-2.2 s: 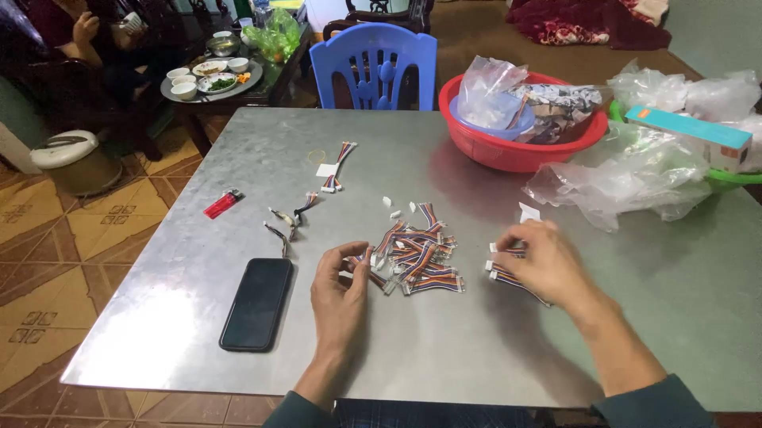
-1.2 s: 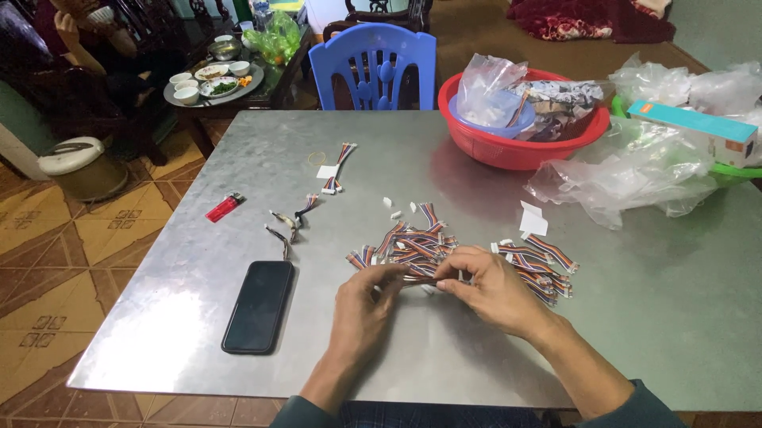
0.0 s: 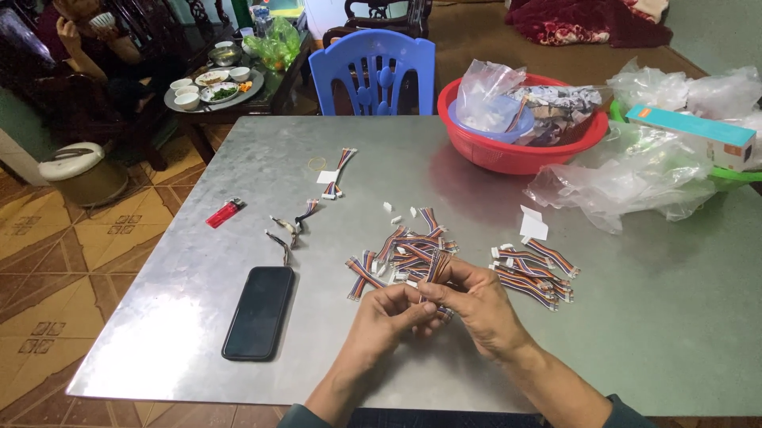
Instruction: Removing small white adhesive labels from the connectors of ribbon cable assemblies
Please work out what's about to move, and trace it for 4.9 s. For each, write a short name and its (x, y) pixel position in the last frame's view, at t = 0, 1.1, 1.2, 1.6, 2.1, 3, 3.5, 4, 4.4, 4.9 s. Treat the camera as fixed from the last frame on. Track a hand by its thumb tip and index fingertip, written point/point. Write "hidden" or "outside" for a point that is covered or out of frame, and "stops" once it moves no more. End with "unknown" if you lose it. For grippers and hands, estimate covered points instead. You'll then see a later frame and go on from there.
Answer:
multicolored ribbon cable: (436, 271) (443, 293) (442, 292) (420, 266) (418, 265) (438, 269) (468, 255) (458, 260) (450, 262) (446, 258)
left hand: (435, 307)/(427, 315) (446, 325)/(437, 325) (445, 325)/(439, 324) (428, 301)/(412, 299) (421, 291)/(417, 296) (428, 292)/(427, 294) (425, 296)/(429, 292) (419, 288)/(415, 293) (410, 279)/(420, 275) (413, 275)/(415, 271)
right hand: (421, 287)/(430, 294) (439, 271)/(449, 275) (441, 267)/(448, 273) (418, 289)/(424, 295) (423, 282)/(431, 289) (432, 268)/(441, 269) (451, 253)/(449, 246) (442, 265)/(440, 258) (441, 270)/(442, 266) (439, 270)/(440, 274)

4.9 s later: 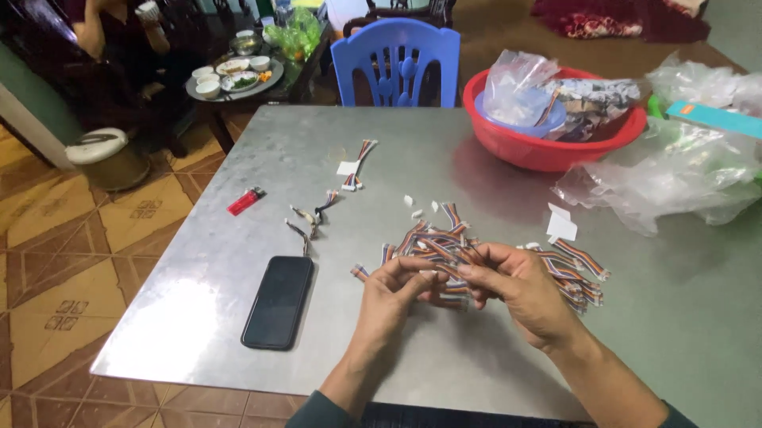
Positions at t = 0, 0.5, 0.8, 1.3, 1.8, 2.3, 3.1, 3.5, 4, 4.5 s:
multicolored ribbon cable: (469, 258) (465, 266) (467, 265) (465, 270) (465, 273) stops
small white connector housing: (426, 275) (433, 273) (435, 270) (437, 269) (440, 273) (440, 275) stops
left hand: (433, 274)/(434, 269) (436, 277)/(433, 263) (435, 279)/(436, 258) (437, 279)/(438, 251) (444, 282)/(445, 254) (442, 285)/(442, 259) (439, 278)/(439, 266) (441, 279)/(442, 269) (454, 292)/(451, 264) (451, 292)/(448, 263)
right hand: (460, 269)/(461, 274) (458, 276)/(465, 282) (460, 277)/(459, 278) (451, 283)/(458, 281) (449, 285)/(455, 281) (447, 287)/(451, 282) (451, 280)/(447, 279) (449, 282)/(453, 277) (452, 285)/(459, 280) (455, 286)/(462, 282)

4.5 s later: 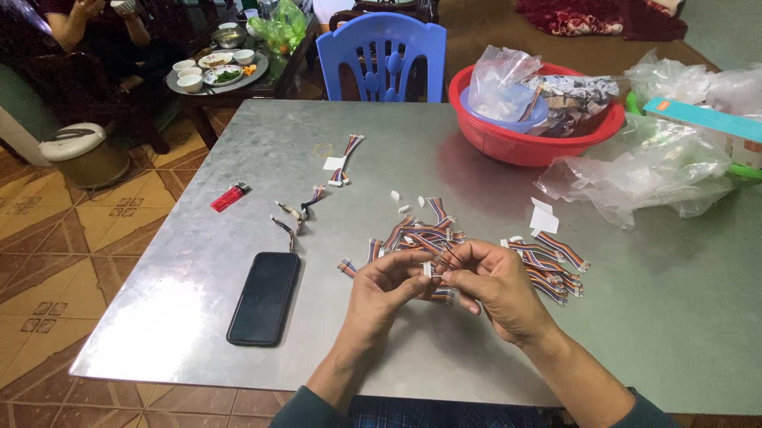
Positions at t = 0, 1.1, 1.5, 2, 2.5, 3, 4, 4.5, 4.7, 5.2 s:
left hand: (436, 282)/(434, 254) (428, 282)/(428, 258) (429, 269)/(428, 260) (425, 268)/(426, 262) (424, 269)/(425, 269) (429, 279)/(431, 262) (425, 275)/(429, 257) (426, 281)/(427, 258) (423, 280)/(426, 263) (426, 270)/(430, 270)

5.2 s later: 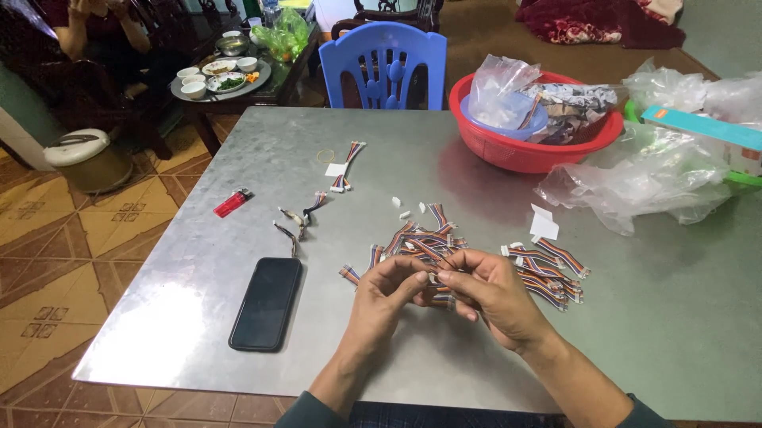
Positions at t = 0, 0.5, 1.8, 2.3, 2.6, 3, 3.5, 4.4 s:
left hand: (427, 275)/(431, 275) (425, 274)/(429, 273) (424, 272)/(428, 270) (421, 273)/(425, 269) (424, 272)/(427, 273) (425, 274)/(429, 274) (428, 276)/(430, 276) (437, 288)/(434, 262)

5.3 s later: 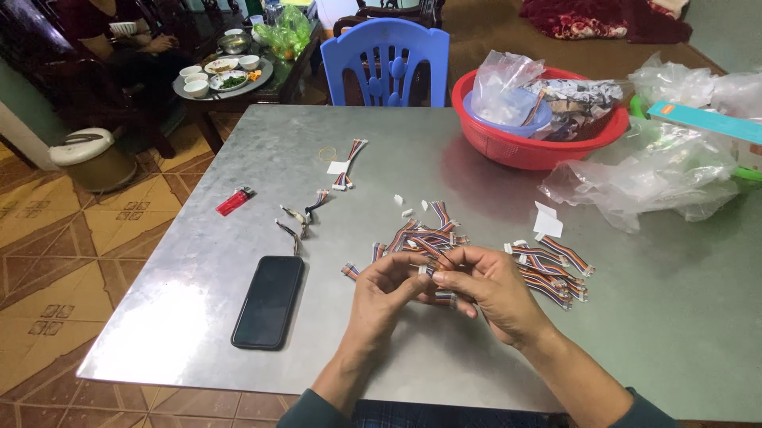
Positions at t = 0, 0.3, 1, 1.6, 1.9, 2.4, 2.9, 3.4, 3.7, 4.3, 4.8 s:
right hand: (433, 279)/(434, 273) (430, 277)/(430, 270) (436, 273)/(439, 272) (440, 277)/(449, 277) (437, 279)/(447, 278) (434, 280)/(440, 277) (435, 277)/(439, 278) (437, 272)/(441, 275) (444, 276)/(451, 280) (437, 278)/(452, 280) (438, 278)/(442, 276)

